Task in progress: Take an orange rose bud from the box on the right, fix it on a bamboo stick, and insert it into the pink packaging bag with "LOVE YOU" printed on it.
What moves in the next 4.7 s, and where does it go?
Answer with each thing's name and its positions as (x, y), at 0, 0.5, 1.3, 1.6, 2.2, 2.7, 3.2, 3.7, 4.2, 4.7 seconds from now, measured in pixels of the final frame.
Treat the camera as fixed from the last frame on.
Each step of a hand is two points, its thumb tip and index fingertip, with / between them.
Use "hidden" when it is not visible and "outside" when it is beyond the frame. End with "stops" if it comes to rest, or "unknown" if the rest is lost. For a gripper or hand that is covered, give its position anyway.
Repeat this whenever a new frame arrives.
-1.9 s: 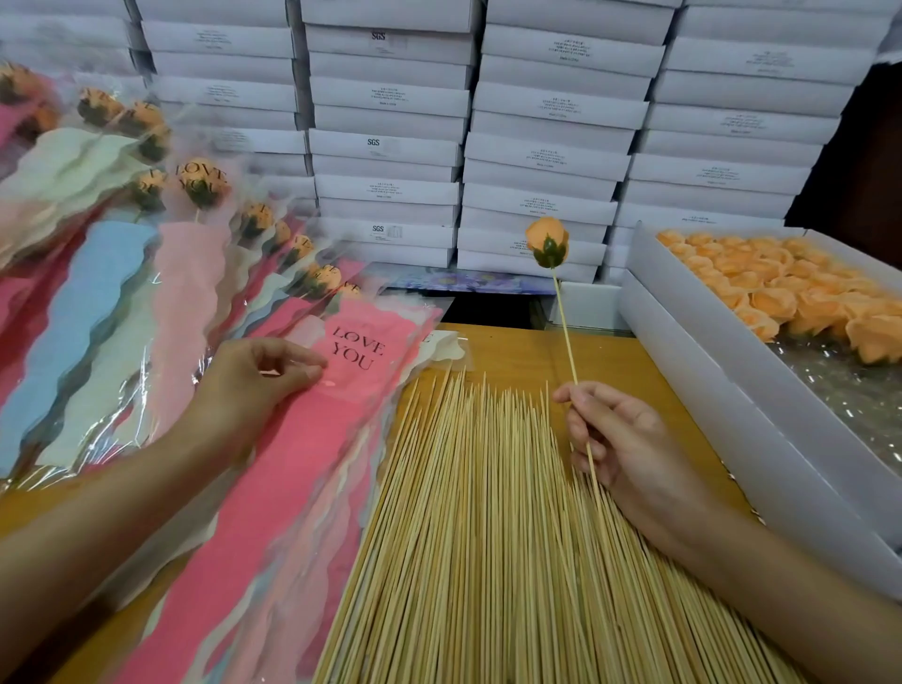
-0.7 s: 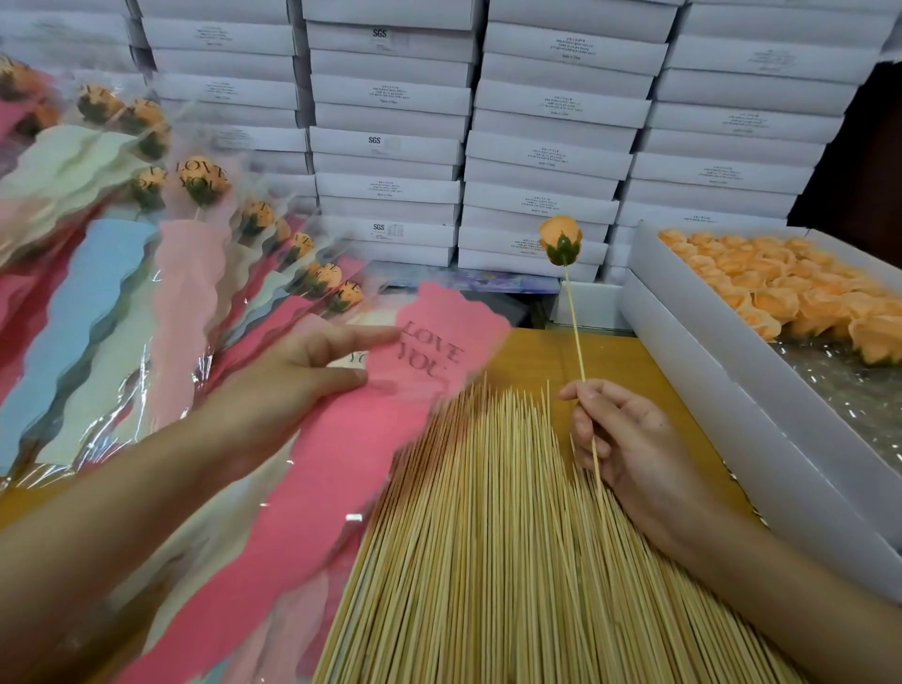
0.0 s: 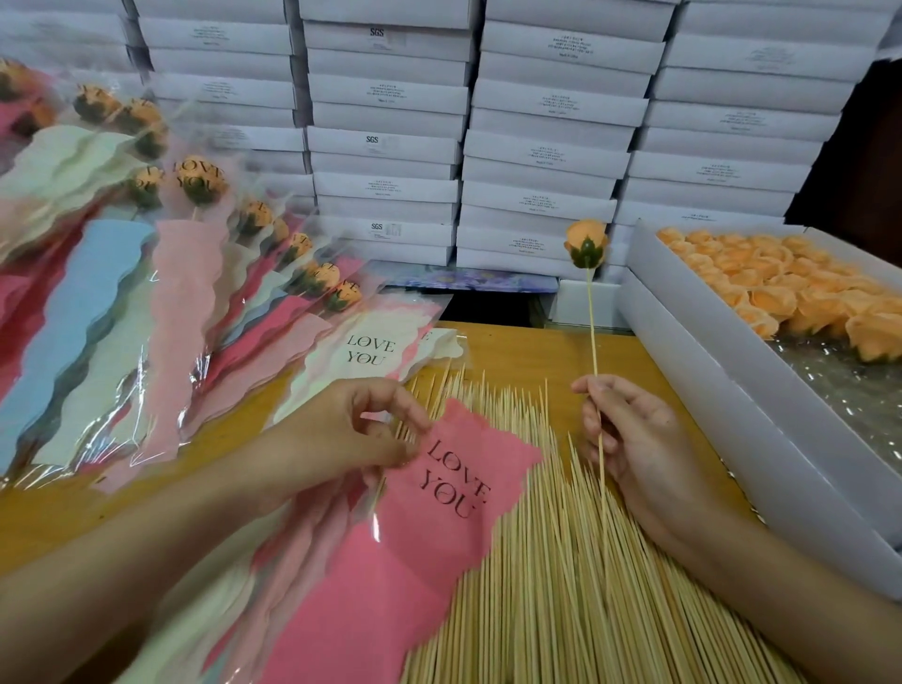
orange rose on bamboo stick: (593, 348) (591, 348) (645, 261) (631, 267) (525, 354) (480, 401) (519, 358) (519, 372) (504, 386) (451, 433)
pink LOVE YOU packaging bag: (383, 585) (355, 603) (343, 630) (345, 631) (350, 627) (346, 621) (363, 584) (358, 595) (349, 592) (345, 583)
left hand: (420, 457)/(428, 434) (437, 430)/(451, 395) (429, 429)/(424, 415) (425, 421)/(421, 421) (417, 407)/(414, 415) (415, 403)/(414, 396) (445, 456)/(448, 473) (448, 476)/(453, 471) (448, 466)/(428, 489) (445, 458)/(424, 469)
right hand: (588, 383)/(565, 391) (584, 382)/(560, 390) (612, 279)/(601, 264) (594, 295)/(577, 289) (520, 349)/(502, 360) (472, 392)/(468, 405) (503, 366)/(504, 349) (581, 304)/(592, 275) (578, 314)/(558, 296) (542, 330)/(494, 358)

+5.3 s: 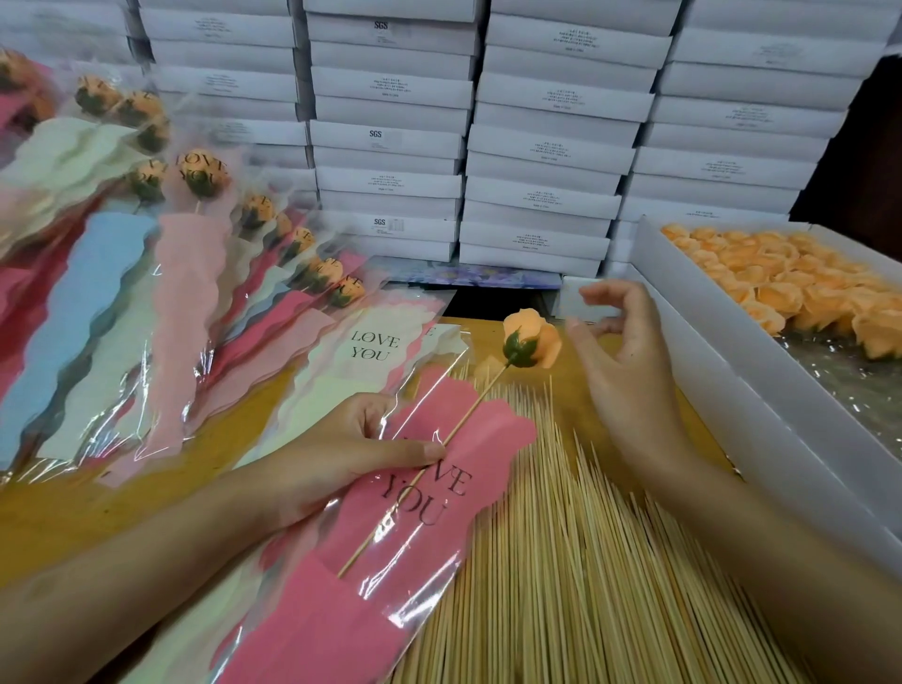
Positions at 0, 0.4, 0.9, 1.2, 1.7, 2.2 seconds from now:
orange rose on bamboo stick: (452, 434) (454, 438) (442, 441) (441, 438) (419, 454) (408, 460)
left hand: (450, 452)/(430, 461) (449, 454)/(440, 471) (453, 449)/(440, 461) (452, 441)/(449, 439) (442, 437)/(456, 417) (421, 393)/(457, 416)
right hand: (569, 315)/(578, 294) (544, 335)/(533, 324) (527, 347)/(520, 337) (520, 347)/(511, 347) (475, 384)/(486, 375) (477, 387)/(488, 390)

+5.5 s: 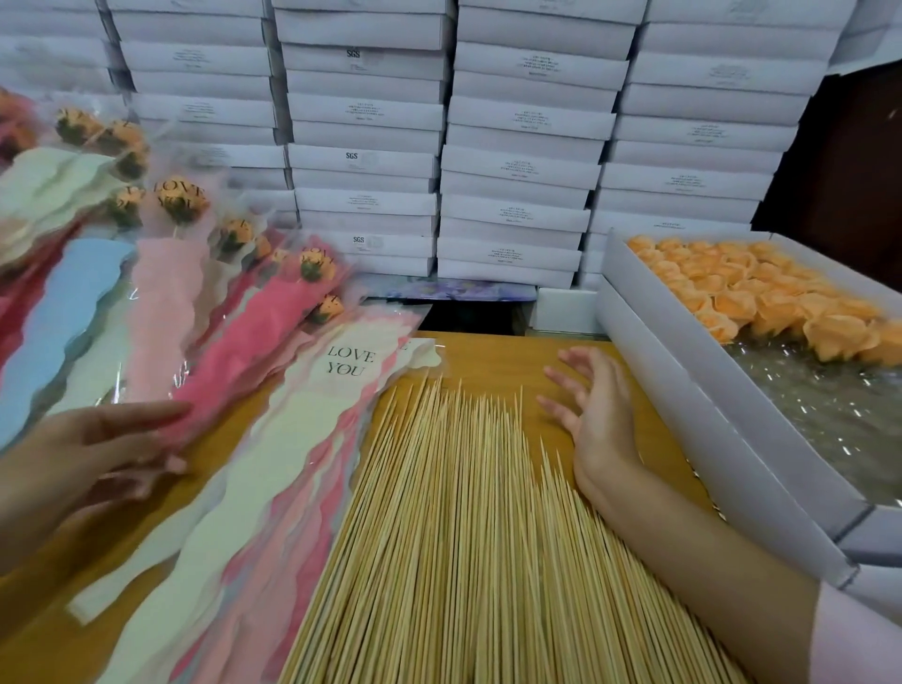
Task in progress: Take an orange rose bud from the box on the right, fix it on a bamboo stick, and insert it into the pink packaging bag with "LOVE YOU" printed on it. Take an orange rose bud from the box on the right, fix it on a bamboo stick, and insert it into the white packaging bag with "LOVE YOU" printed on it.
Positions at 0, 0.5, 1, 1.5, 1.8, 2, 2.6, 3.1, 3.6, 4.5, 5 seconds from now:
orange rose bud: hidden hidden hidden hidden hidden hidden hidden hidden hidden (480, 425) (449, 436)
right hand: (588, 350)/(570, 348) (574, 352)/(557, 348) (564, 360)/(546, 357) (524, 359)/(501, 365) unknown

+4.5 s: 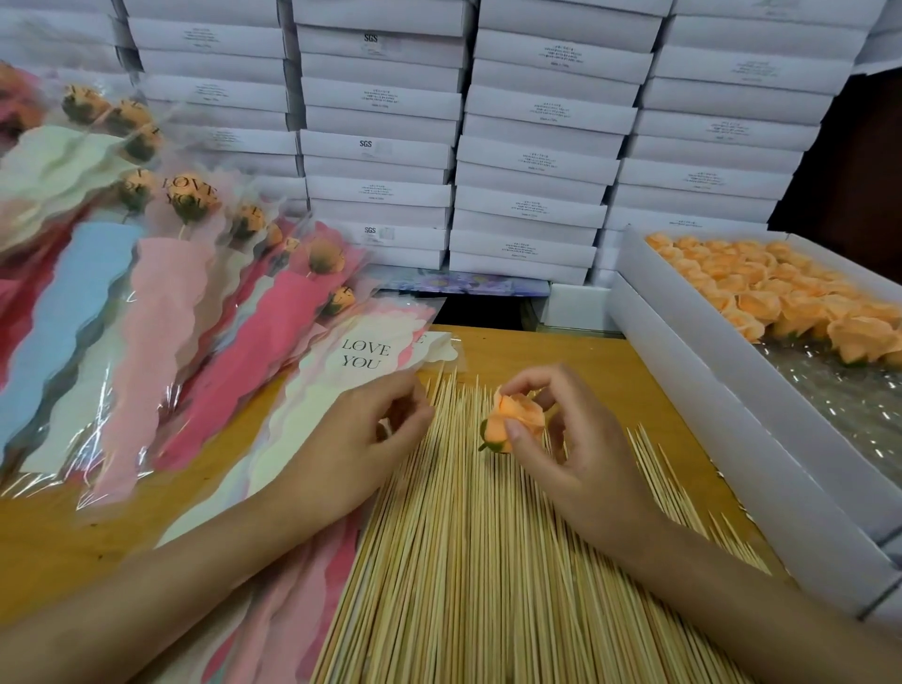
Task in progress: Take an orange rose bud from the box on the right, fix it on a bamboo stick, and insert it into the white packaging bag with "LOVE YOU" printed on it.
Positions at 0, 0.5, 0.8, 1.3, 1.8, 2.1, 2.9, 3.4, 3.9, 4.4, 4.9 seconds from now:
orange rose bud: (513, 422) (478, 432) (430, 382) (428, 389) (427, 389) (428, 388) (429, 388) (422, 386) (424, 387) (426, 387) (348, 317)
bamboo stick: hidden hidden hidden hidden hidden hidden (595, 539) (573, 550) (574, 550) (578, 547) (552, 503)
left hand: (431, 405)/(420, 427) (470, 455)/(476, 412) (431, 407)/(438, 379) (432, 406)/(442, 380) (436, 399)/(443, 377) (432, 401)/(442, 378) (428, 401)/(438, 376) (424, 398)/(437, 377) (427, 398)/(442, 378) (431, 400)/(446, 373) (344, 317)/(370, 316)
right hand: (507, 419)/(498, 393) (486, 433)/(488, 395) (523, 413)/(527, 383) (518, 435)/(510, 407) (522, 437)/(505, 399) (522, 442)/(503, 401) (505, 420)/(483, 382) (471, 459)/(434, 438) (473, 455)/(438, 438) (478, 450)/(446, 429) (485, 448)/(466, 459)

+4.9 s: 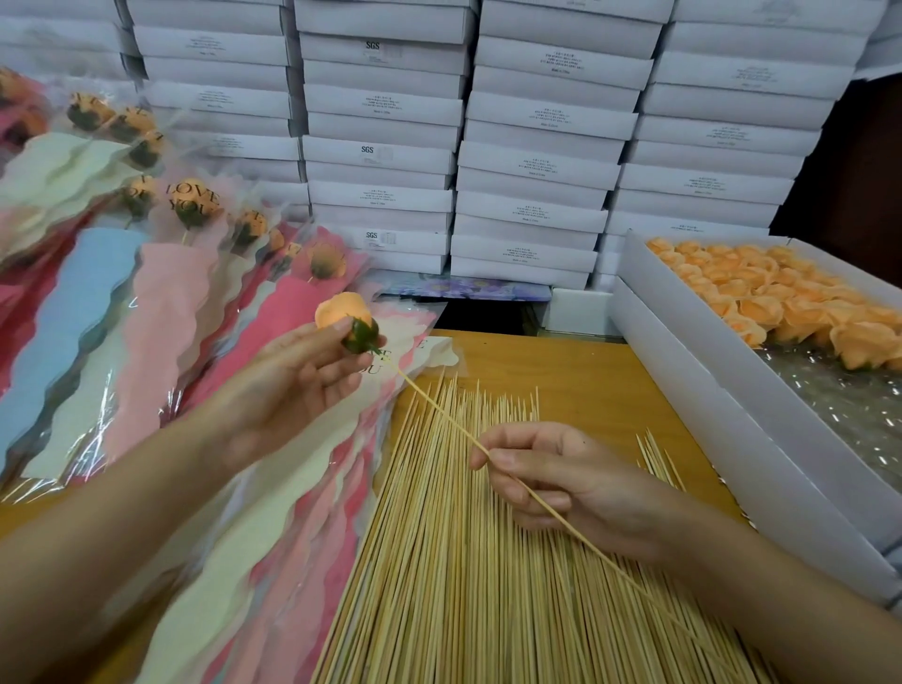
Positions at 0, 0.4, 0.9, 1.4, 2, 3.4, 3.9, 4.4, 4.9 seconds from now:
white LOVE YOU packaging bag: (275, 487) (275, 487) (269, 481) (262, 478) (341, 474) (405, 588) (407, 593) (410, 598) (414, 620)
orange rose bud: (348, 323) (474, 265) (503, 270) (504, 274) (561, 276) (622, 221) (725, 218) (857, 213) (637, 296)
bamboo stick: (552, 511) (552, 433) (556, 433) (557, 435) (577, 433) (584, 412) (713, 285) (641, 333) (513, 437)
left hand: (345, 322)/(371, 322) (336, 385)/(316, 367) (318, 381)/(320, 362) (299, 352)/(321, 340) (352, 352)/(393, 301) (432, 430)/(435, 412) (434, 438)/(434, 361) (435, 439)/(440, 360) (453, 445)/(457, 367)
right hand: (485, 454)/(466, 466) (529, 399)/(510, 399) (540, 396)/(520, 394) (540, 396)/(519, 394) (567, 373)/(552, 374) (593, 341)/(576, 326) (714, 278)/(713, 250) (671, 305)/(647, 283) (550, 380)/(529, 379)

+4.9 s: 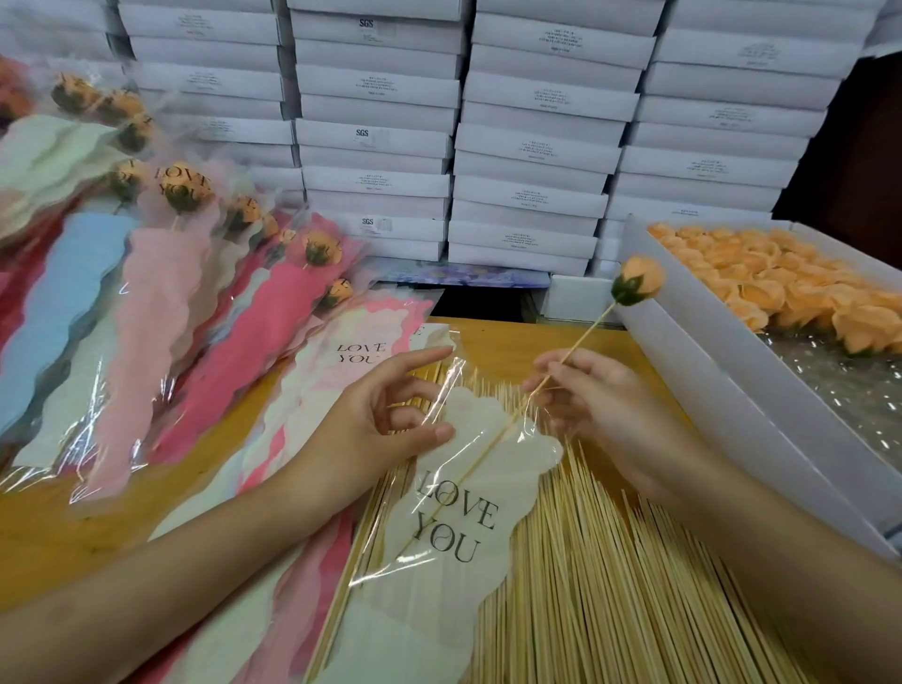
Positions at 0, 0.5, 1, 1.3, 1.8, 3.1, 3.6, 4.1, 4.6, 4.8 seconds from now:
white LOVE YOU packaging bag: (409, 606) (379, 604) (394, 591) (395, 598) (389, 602) (384, 589) (379, 583) (379, 581) (379, 573) (373, 569)
orange rose bud: (637, 279) (604, 315) (598, 301) (598, 280) (615, 291) (569, 343) (541, 359) (512, 382) (500, 389) (495, 387)
bamboo stick: (510, 423) (481, 460) (489, 462) (490, 456) (485, 462) (461, 470) (443, 487) (425, 507) (419, 508) (414, 507)
left hand: (450, 432)/(453, 353) (446, 427)/(446, 356) (458, 439)/(483, 430) (468, 492)/(480, 467) (469, 492)/(486, 455) (463, 482)/(483, 451) (457, 480)/(477, 450) (461, 475)/(483, 437) (451, 418)/(470, 426) (433, 401)/(443, 400)
right hand: (548, 366)/(526, 365) (519, 403)/(505, 386) (524, 385)/(512, 358) (524, 373)/(520, 332) (596, 335)/(591, 298) (586, 339)/(591, 298) (558, 353)/(546, 333) (529, 375)/(520, 355) (522, 384)/(519, 372) (533, 379)/(526, 372)

